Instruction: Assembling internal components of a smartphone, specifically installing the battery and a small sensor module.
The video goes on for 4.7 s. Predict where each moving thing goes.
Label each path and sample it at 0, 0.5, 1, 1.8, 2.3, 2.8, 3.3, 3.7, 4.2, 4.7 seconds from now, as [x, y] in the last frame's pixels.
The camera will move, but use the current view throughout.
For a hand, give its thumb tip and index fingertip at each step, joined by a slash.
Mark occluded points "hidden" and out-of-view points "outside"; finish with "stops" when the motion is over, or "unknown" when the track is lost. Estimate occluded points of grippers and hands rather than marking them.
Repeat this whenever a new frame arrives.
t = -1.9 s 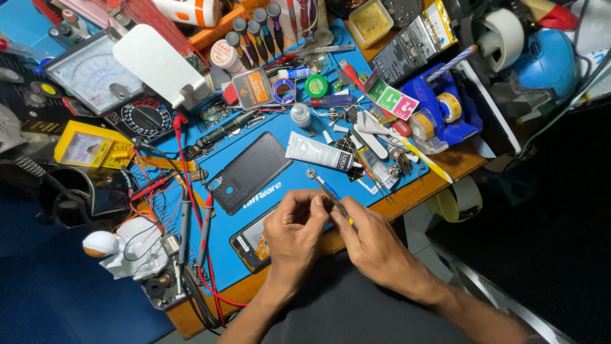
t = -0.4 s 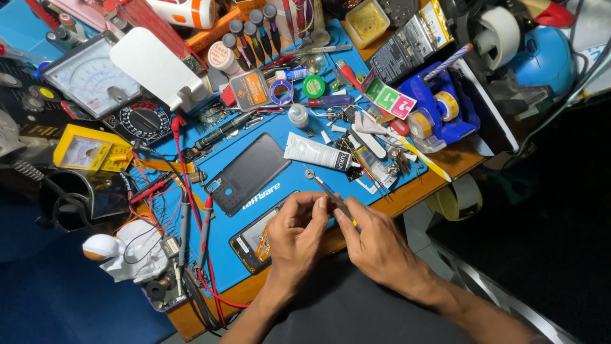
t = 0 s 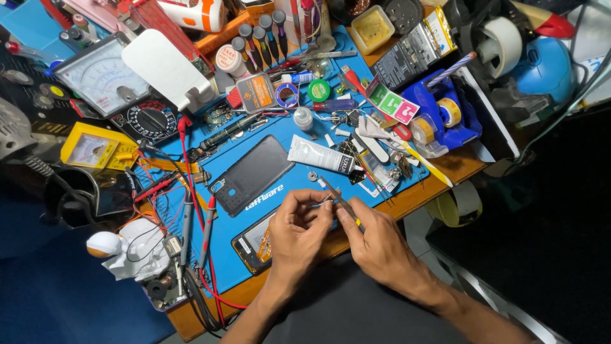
tiny white phone component: [329, 198] [328, 197] [326, 193] [323, 187] [325, 197] [329, 195] hidden hidden hidden hidden
left hand: [333, 207]/[325, 199] [328, 200]/[330, 196] [325, 199]/[329, 200] [340, 210]/[318, 188] [327, 203]/[317, 192] [327, 201]/[325, 198] [329, 203]/[329, 199] [341, 209]/[322, 189] [328, 204]/[328, 201] [339, 209]/[323, 194]

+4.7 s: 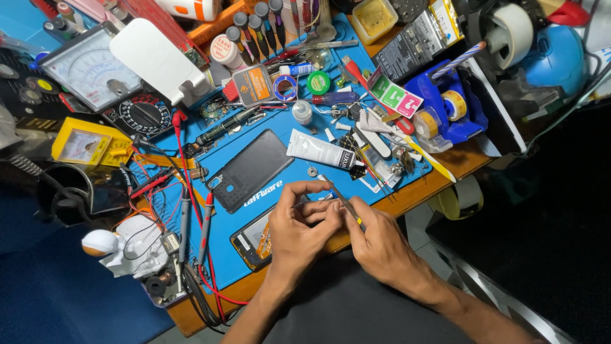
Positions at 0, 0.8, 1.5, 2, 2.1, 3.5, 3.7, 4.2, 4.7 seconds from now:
black and yellow long-nose pliers: [356, 216] [356, 217] [355, 219] [356, 221] [355, 220] [362, 221] [363, 224] [360, 220] [367, 196]
tiny white phone component: hidden [330, 199] [327, 199] hidden hidden hidden hidden hidden [307, 184]
left hand: [340, 206]/[323, 191] [335, 204]/[324, 192] [333, 205]/[323, 196] [328, 202]/[331, 202] [329, 202]/[331, 202] [313, 193]/[336, 192] [304, 189]/[321, 175] [326, 211]/[327, 183] [303, 188]/[304, 180]
right hand: [345, 216]/[348, 223] [343, 216]/[346, 222] [342, 218]/[343, 226] [343, 219]/[351, 235] [342, 219]/[349, 234] [347, 219]/[348, 226] [348, 221]/[345, 230] [345, 221]/[352, 230] [354, 198]/[339, 171]

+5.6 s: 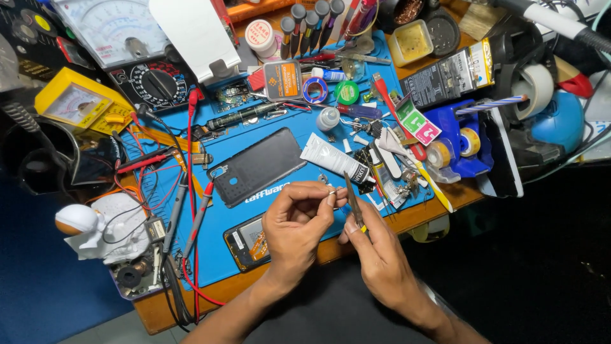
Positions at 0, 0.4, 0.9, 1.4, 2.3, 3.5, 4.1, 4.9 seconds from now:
tiny white phone component: [332, 193] [335, 191] [338, 195] [345, 193] hidden hidden hidden [341, 190]
left hand: [334, 200]/[328, 195] [336, 201]/[331, 196] [344, 205]/[330, 187] [346, 201]/[341, 193] [347, 200]/[345, 203] [341, 199]/[341, 209] [343, 200]/[340, 203] [338, 194]/[337, 200]
right hand: [349, 220]/[335, 196] [350, 222]/[339, 190] [350, 221]/[340, 209] [347, 223]/[347, 229] [351, 222]/[344, 217] [352, 219]/[339, 212] stops

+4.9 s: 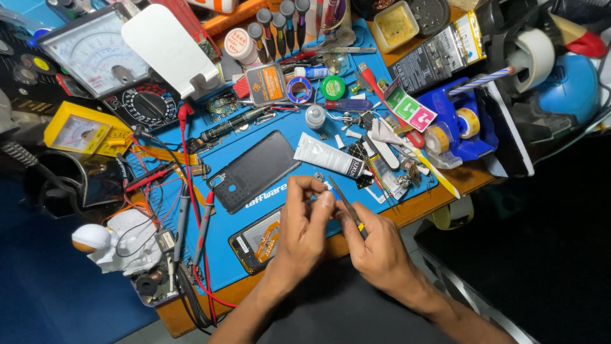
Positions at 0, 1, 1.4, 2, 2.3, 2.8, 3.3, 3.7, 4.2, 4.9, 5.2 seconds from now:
tiny white phone component: [327, 187] [315, 200] [319, 197] [325, 194] [329, 192] [331, 194] [330, 193] [328, 192] [315, 195] [318, 198] [321, 196]
left hand: [323, 192]/[325, 198] [322, 196]/[324, 200] [306, 197]/[317, 217] [322, 195]/[326, 203] [336, 203]/[326, 190] [336, 200]/[330, 193] [324, 200]/[331, 208] [324, 201]/[328, 202] [317, 195]/[326, 210] [295, 195]/[321, 210] [321, 198]/[323, 202]
right hand: [341, 215]/[333, 211] [339, 218]/[331, 211] [332, 223]/[318, 201] [340, 213]/[328, 208] [343, 212]/[340, 225] [345, 213]/[339, 222] [341, 217]/[328, 212] [342, 215]/[336, 226] [339, 217]/[337, 232] [340, 216]/[333, 222] [339, 216]/[326, 214]

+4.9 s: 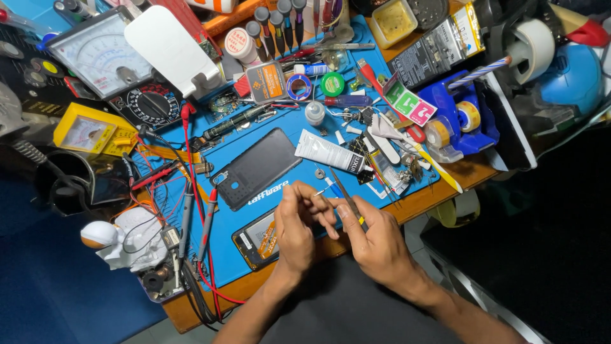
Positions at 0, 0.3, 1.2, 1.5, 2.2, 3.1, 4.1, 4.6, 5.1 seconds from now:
black and yellow long-nose pliers: [358, 215] [356, 217] [370, 221] [369, 217] [382, 219] [371, 209] [390, 225] [378, 216] [369, 212]
tiny white phone component: [319, 193] [321, 191] hidden hidden hidden [321, 189] [307, 224] [312, 245] [319, 254]
left hand: [296, 190]/[321, 205] [321, 193]/[323, 197] [301, 182]/[314, 215] [307, 185]/[321, 205] [309, 187]/[310, 227] [317, 192]/[322, 193] [305, 229]/[310, 226] [308, 246]/[309, 244] [313, 253]/[321, 251]
right hand: [341, 211]/[334, 218] [340, 211]/[327, 209] [353, 213]/[355, 230] [353, 211]/[354, 228] [365, 213]/[354, 201] [353, 205]/[346, 187] [373, 224]/[370, 198] [372, 218]/[371, 198] [360, 212]/[364, 196]

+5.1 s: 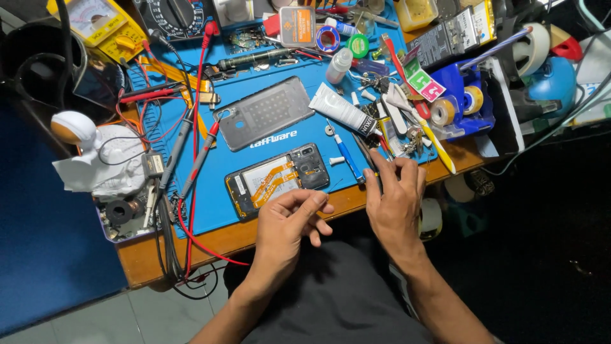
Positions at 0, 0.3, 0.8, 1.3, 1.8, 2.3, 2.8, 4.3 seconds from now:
tiny white phone component: [326, 196] [328, 199] [348, 198] [365, 192] [327, 174] [330, 172] [337, 183] [352, 196]
left hand: [321, 192]/[326, 196] [323, 194]/[331, 203] [349, 199]/[349, 204] [363, 193]/[364, 196] [324, 175]/[328, 178] [329, 175]/[330, 176] [336, 185]/[337, 184] [349, 199]/[353, 201]
right hand: [366, 169]/[373, 152] [368, 163]/[369, 148] [356, 197]/[358, 181] [370, 189]/[372, 186] [349, 184]/[350, 162] [369, 210]/[420, 130] [411, 195]/[430, 164] [365, 198]/[369, 194]

